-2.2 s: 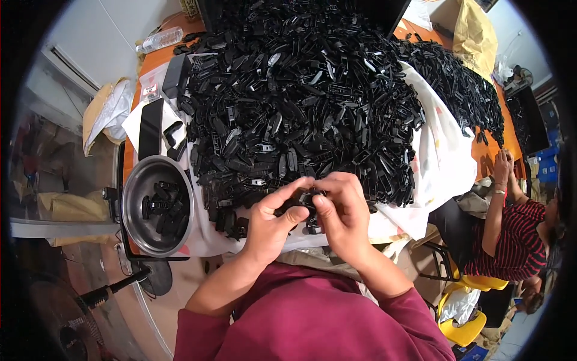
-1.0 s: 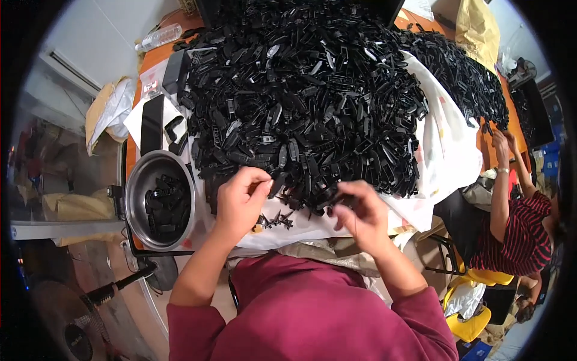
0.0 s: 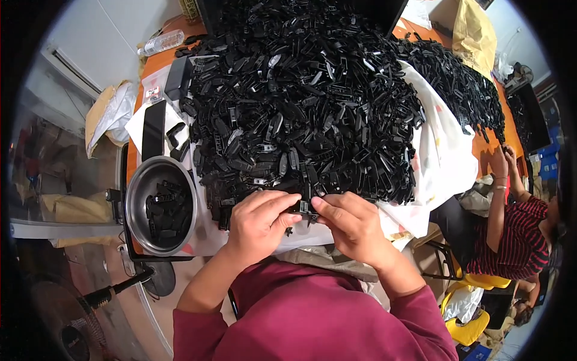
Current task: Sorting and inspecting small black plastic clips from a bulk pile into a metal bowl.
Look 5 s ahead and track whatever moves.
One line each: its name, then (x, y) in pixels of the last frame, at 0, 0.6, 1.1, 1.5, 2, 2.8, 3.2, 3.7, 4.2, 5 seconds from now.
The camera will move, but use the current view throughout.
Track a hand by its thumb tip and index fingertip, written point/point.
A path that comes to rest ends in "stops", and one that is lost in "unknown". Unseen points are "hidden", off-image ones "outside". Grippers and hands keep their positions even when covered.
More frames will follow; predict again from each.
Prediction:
black plastic clip: (305, 208) (310, 212) (318, 204) hidden hidden hidden hidden hidden hidden hidden
black plastic clip: hidden hidden hidden hidden hidden (305, 177) (310, 182) (311, 191) (302, 187) hidden
left hand: (298, 213)/(298, 194) (313, 227)/(301, 205) (310, 216)/(309, 196) (269, 174)/(271, 165) (284, 153)/(277, 151) (302, 185)/(298, 164) (312, 198)/(307, 174) (308, 201)/(307, 178) (277, 175)/(288, 174) (275, 195)/(272, 186)
right hand: (323, 218)/(315, 198) (330, 222)/(324, 206) (319, 222)/(319, 205) (324, 178)/(325, 163) (323, 195)/(333, 191) (324, 185)/(322, 160) (328, 187)/(334, 176) (330, 203)/(325, 183) (313, 202)/(315, 190) (330, 196)/(322, 174)

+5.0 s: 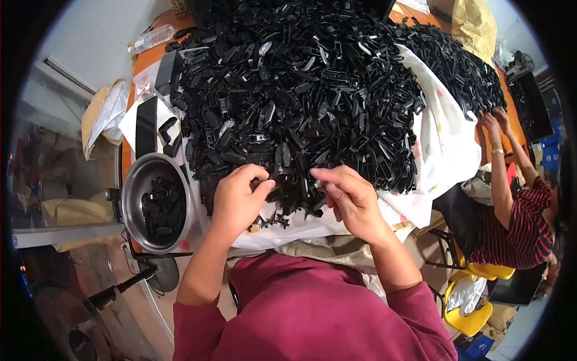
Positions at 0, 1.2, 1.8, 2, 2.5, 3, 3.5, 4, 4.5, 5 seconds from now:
black plastic clip: (258, 184) (295, 208) (283, 213) hidden hidden hidden hidden hidden hidden hidden
black plastic clip: hidden hidden hidden hidden (266, 188) (307, 189) (303, 201) (306, 202) (292, 201) hidden
left hand: (270, 187)/(266, 178) (282, 204)/(290, 187) (261, 221)/(275, 201) (189, 193)/(185, 182) (272, 204)/(273, 190) (302, 205)/(300, 175) (300, 210)/(296, 192) (290, 205)/(294, 186) (266, 202)/(275, 184) (263, 200)/(254, 192)
right hand: (327, 187)/(317, 165) (297, 220)/(300, 203) (296, 220)/(295, 203) (355, 160)/(348, 147) (367, 149)/(361, 138) (322, 198)/(312, 171) (330, 209)/(317, 189) (308, 215)/(313, 191) (293, 215)/(300, 199) (346, 160)/(348, 153)

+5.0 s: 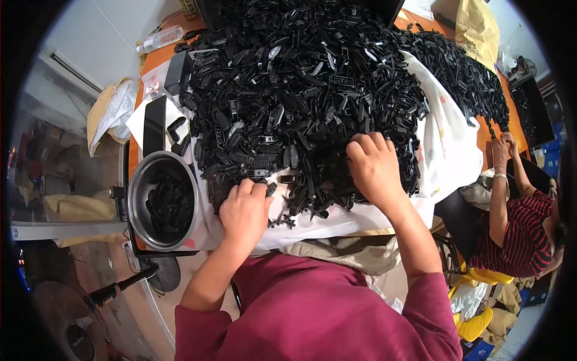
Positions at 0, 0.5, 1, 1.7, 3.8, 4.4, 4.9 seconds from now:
black plastic clip: (270, 190) (305, 185) (303, 194) (304, 199) (270, 223) hidden hidden
left hand: (271, 200)/(262, 192) (301, 204)/(296, 183) (299, 199)/(293, 180) (280, 195)/(293, 187) (264, 193)/(283, 186) (240, 181)/(237, 175) (294, 184)/(289, 179)
right hand: (352, 162)/(354, 156) (308, 192)/(314, 182) (320, 205)/(314, 183) (308, 210)/(316, 195) (297, 211)/(299, 185) (349, 134)/(345, 122) (320, 176)/(316, 160)

